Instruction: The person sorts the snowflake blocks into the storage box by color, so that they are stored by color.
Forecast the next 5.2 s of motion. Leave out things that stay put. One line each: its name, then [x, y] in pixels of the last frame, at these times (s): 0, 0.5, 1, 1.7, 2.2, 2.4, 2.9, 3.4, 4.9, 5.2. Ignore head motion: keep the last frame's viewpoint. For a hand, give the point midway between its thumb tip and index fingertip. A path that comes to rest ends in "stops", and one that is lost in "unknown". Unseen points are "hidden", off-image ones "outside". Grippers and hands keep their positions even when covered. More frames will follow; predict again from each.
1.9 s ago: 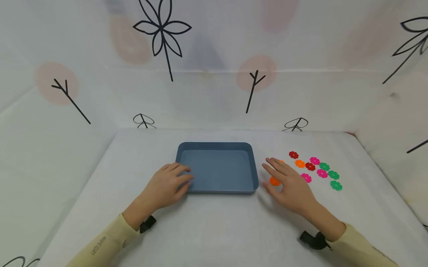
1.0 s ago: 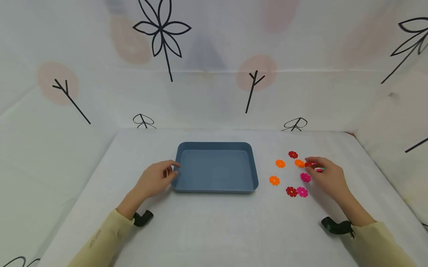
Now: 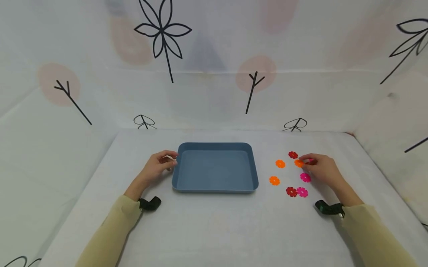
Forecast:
orange snowflake block: [299, 163] [299, 163] [301, 162] [289, 157] [262, 154] [251, 153] [232, 147] [213, 150] [197, 154] [196, 155]
right hand: [308, 164] [308, 164] [307, 163] [297, 158] [269, 153] [259, 152] [240, 146] [220, 149] [204, 151] [204, 152]

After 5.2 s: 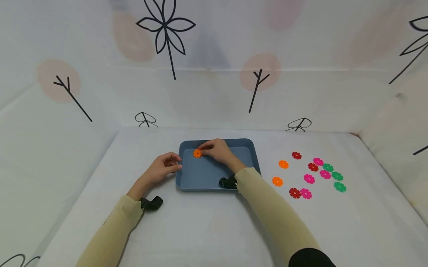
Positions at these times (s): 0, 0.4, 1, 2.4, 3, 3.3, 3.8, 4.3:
right hand: [205, 151] [205, 152] [208, 147] [273, 147] [291, 160] [291, 164] stops

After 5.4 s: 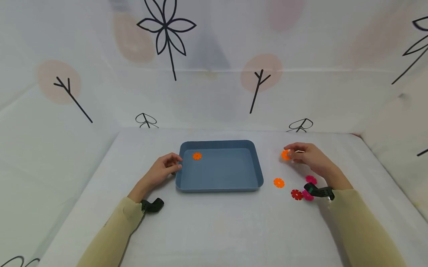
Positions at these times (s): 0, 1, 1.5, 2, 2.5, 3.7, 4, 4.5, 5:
orange snowflake block: [286, 155] [248, 144] [229, 150] [215, 159] [204, 163] [197, 166] stops
right hand: [293, 152] [257, 143] [238, 149] [223, 157] [211, 162] [204, 166] [204, 164] [213, 156] [242, 146]

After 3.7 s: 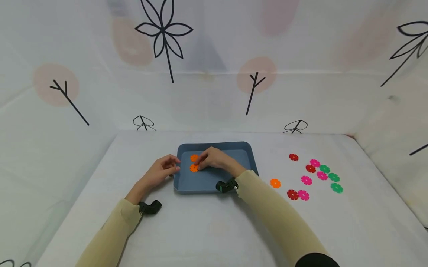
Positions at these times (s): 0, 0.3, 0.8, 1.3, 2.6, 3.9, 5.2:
orange snowflake block: [276, 183] [276, 183] [276, 183] [276, 183] [275, 183] [277, 183] [272, 173]
right hand: [202, 167] [201, 166] [210, 157] [239, 147] [281, 182] [283, 183] [280, 170]

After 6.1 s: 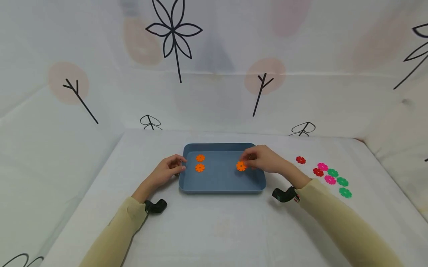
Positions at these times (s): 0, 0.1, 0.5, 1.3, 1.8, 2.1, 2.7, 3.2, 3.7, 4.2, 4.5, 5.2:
orange snowflake block: [241, 166] [237, 166] [221, 172] [204, 178] [201, 179] [200, 178] stops
right hand: [249, 164] [245, 164] [227, 168] [209, 174] [206, 176] [206, 175] [205, 173] [206, 174] [206, 174] [220, 163] [240, 157] [313, 158]

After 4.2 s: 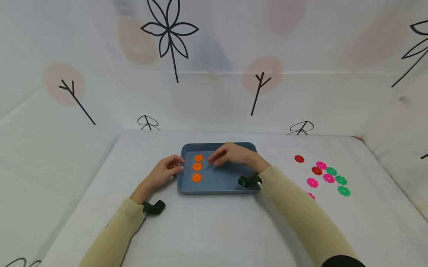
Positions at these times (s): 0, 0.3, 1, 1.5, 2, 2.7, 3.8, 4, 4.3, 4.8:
red snowflake block: [299, 159] [299, 159] [299, 159] [298, 159] [294, 158] [295, 158] [287, 156] [281, 151] [269, 147] [248, 145]
right hand: [218, 163] [238, 156] [311, 157] [303, 159] [296, 160] [297, 161] [294, 156] [288, 151] [277, 147] [255, 145]

